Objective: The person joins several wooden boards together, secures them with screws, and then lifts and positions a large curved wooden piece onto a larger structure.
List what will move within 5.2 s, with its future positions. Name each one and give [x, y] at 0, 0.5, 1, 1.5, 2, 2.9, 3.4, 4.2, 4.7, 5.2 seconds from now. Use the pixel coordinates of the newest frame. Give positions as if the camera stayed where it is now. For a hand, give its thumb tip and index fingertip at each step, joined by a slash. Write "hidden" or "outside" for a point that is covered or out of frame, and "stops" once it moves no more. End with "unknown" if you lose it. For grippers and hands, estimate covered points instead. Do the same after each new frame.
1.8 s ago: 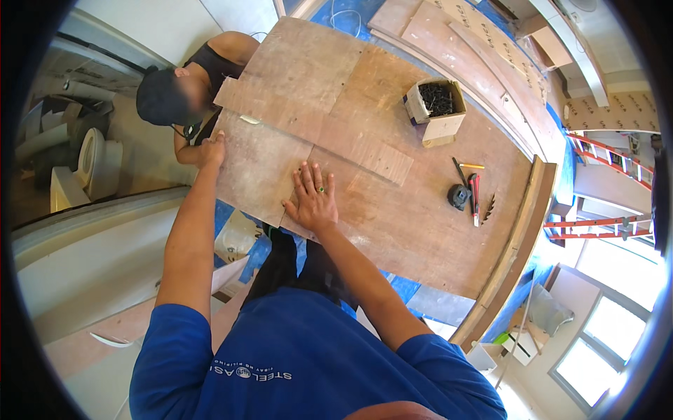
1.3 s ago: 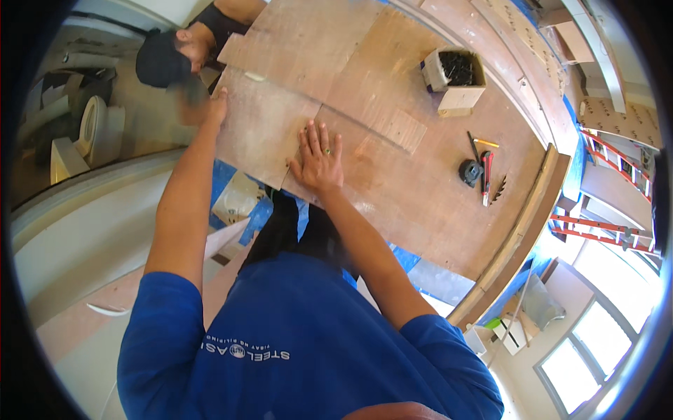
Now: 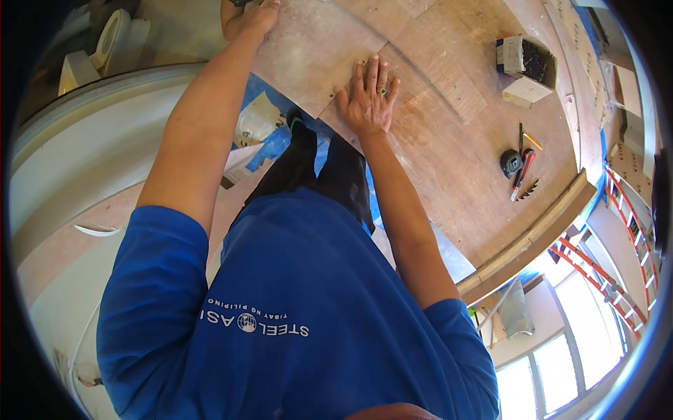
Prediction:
right hand: [339, 87]/[361, 62] [330, 96]/[357, 63] [326, 99]/[355, 63] unknown

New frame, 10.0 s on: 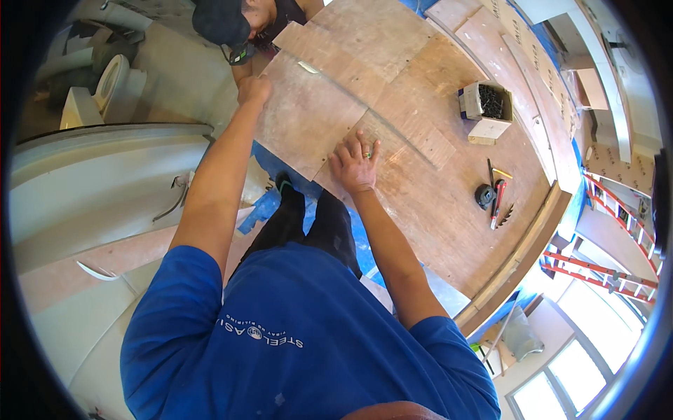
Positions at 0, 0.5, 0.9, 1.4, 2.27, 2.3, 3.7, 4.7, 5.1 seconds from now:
left hand: [264, 73]/[259, 83] [258, 68]/[257, 83] [259, 67]/[254, 83] [264, 68]/[258, 81] [270, 92]/[265, 95] [269, 92]/[264, 95] [251, 79]/[256, 89] [267, 64]/[268, 74] [273, 43]/[272, 51]
right hand: [332, 157]/[339, 146] [331, 157]/[338, 148] [331, 157]/[338, 149] [333, 155]/[340, 147] [426, 56]/[435, 49] [428, 53]/[437, 48] [435, 40]/[442, 41] [429, 26]/[432, 37] [426, 26]/[430, 37]

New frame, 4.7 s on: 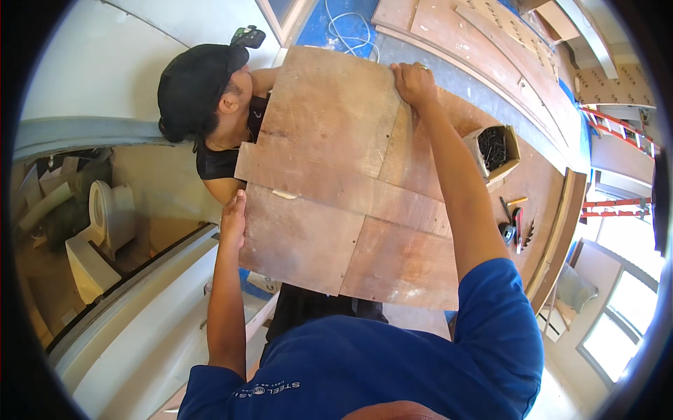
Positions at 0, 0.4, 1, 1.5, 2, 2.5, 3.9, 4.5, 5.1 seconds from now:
narrow plywood strip: [347, 191] [347, 191] [347, 191] [347, 191] [347, 191] [347, 191] [338, 279] [340, 276] [351, 251]
left hand: [240, 191]/[246, 191] [235, 165]/[238, 165] [264, 166]/[255, 159] [218, 214]/[228, 214] [339, 288]/[339, 286] [340, 275]/[340, 275] [238, 224]/[233, 208] [250, 214]/[245, 206] [244, 212]/[250, 208]
right hand: [392, 66]/[400, 74] [390, 68]/[397, 75] [393, 67]/[403, 75] [398, 60]/[405, 59] [409, 80]/[410, 73] [352, 282]/[347, 259] [383, 288]/[394, 261] [393, 296]/[412, 277] [390, 270]/[404, 245]

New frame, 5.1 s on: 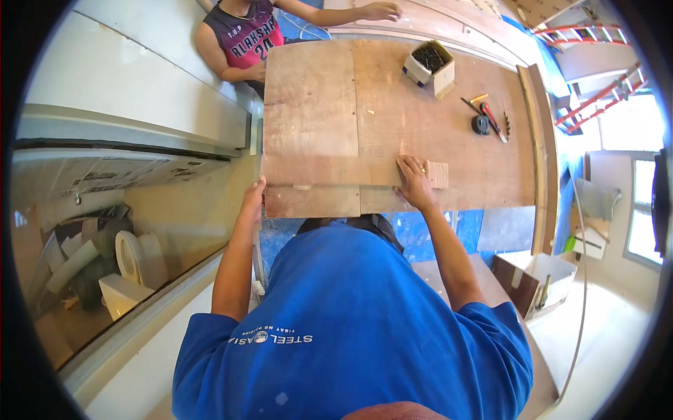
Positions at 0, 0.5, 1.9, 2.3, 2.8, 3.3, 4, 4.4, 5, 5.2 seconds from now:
narrow plywood strip: [355, 171] [359, 115] stops
left hand: [263, 176]/[268, 178] [263, 96]/[258, 98] [355, 51]/[342, 53] [358, 52]/[344, 58] [361, 56]/[345, 57] [360, 56]/[347, 60] [361, 55]/[345, 53] [363, 54]/[346, 52] [354, 59]/[347, 58] [353, 61]/[345, 60]
right hand: [398, 188]/[399, 158] [371, 88]/[375, 73] [354, 63]/[362, 50] stops

